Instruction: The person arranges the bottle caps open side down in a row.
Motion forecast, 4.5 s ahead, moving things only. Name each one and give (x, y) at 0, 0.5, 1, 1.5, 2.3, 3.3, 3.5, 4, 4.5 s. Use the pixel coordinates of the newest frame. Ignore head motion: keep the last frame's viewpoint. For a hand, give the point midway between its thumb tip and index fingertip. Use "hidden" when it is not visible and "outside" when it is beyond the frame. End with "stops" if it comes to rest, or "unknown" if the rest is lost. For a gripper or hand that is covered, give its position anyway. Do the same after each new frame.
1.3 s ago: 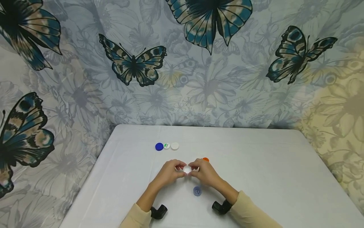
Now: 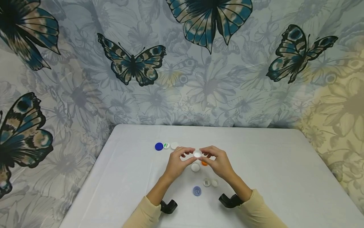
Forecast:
small white bottle cap: (197, 153) (197, 153) (197, 154) (197, 152) (196, 153) (197, 156) (197, 156) (195, 154) (189, 145)
left hand: (201, 154) (201, 154) (200, 154) (200, 153) (199, 153) (201, 157) (201, 157) (199, 155) (193, 145)
right hand: (204, 156) (205, 155) (205, 156) (205, 155) (205, 155) (204, 158) (203, 158) (201, 155) (194, 146)

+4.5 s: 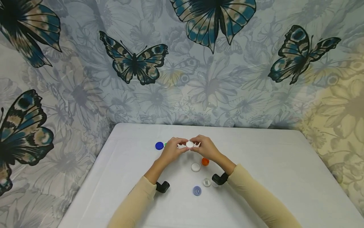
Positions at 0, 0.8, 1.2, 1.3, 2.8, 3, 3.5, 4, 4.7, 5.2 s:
small white bottle cap: (190, 144) (183, 143) stops
left hand: (194, 145) (188, 145) (187, 145) (187, 145) (199, 167) (199, 167) (198, 166) (198, 163) (200, 161) (201, 161)
right hand: (195, 146) (189, 145) (189, 145) (190, 142) (201, 168) (201, 168) (201, 167) (199, 164) (202, 162) (203, 163)

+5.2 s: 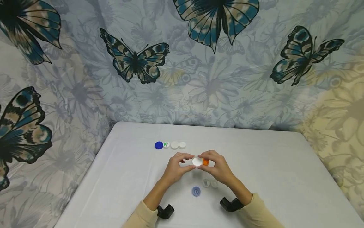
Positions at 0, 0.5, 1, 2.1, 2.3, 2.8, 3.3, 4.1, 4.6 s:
white bottle cap: (197, 161) (196, 158) (197, 157) (197, 160) (197, 160) (196, 160) (196, 162) (196, 154) (194, 146)
left hand: (200, 162) (199, 159) (200, 157) (201, 161) (200, 161) (199, 161) (200, 163) (200, 155) (198, 148)
right hand: (203, 163) (204, 163) (206, 162) (204, 163) (204, 163) (203, 162) (203, 163) (203, 156) (199, 147)

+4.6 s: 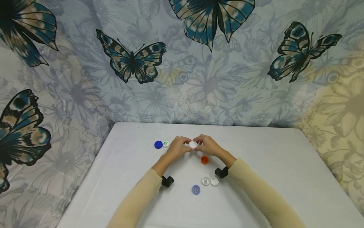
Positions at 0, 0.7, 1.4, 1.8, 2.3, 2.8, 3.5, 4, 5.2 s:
orange bottle cap: (205, 160) (205, 160) (205, 160) (204, 160) (205, 160) (204, 159) (201, 155) (197, 157) (197, 156)
left hand: (197, 146) (194, 145) (204, 153) (208, 160) (209, 162) (208, 160) (205, 156) (201, 158) (200, 156)
right hand: (198, 146) (195, 146) (210, 150) (212, 162) (212, 163) (210, 160) (206, 157) stops

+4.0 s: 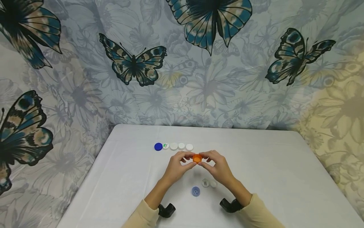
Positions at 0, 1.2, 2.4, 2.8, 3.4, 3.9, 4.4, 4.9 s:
orange bottle cap: (197, 158) (197, 157) (197, 159) (196, 159) (197, 155) (200, 147) stops
left hand: (201, 159) (200, 157) (200, 159) (200, 161) (202, 156) (204, 148) (201, 148) (199, 156)
right hand: (203, 160) (204, 160) (204, 161) (202, 161) (203, 157) (206, 148) (203, 149) (209, 152)

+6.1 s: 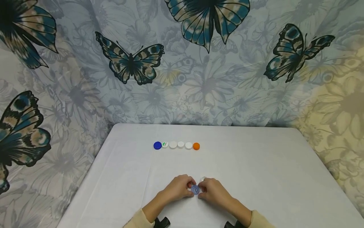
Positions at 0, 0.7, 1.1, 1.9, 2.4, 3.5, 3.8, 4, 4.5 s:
light blue bottle cap: (195, 189) (196, 187) (196, 175) (196, 154) stops
left hand: (199, 192) (201, 188) (201, 176) (201, 154) (201, 151) stops
right hand: (203, 194) (202, 189) (203, 177) (202, 155) (204, 152) stops

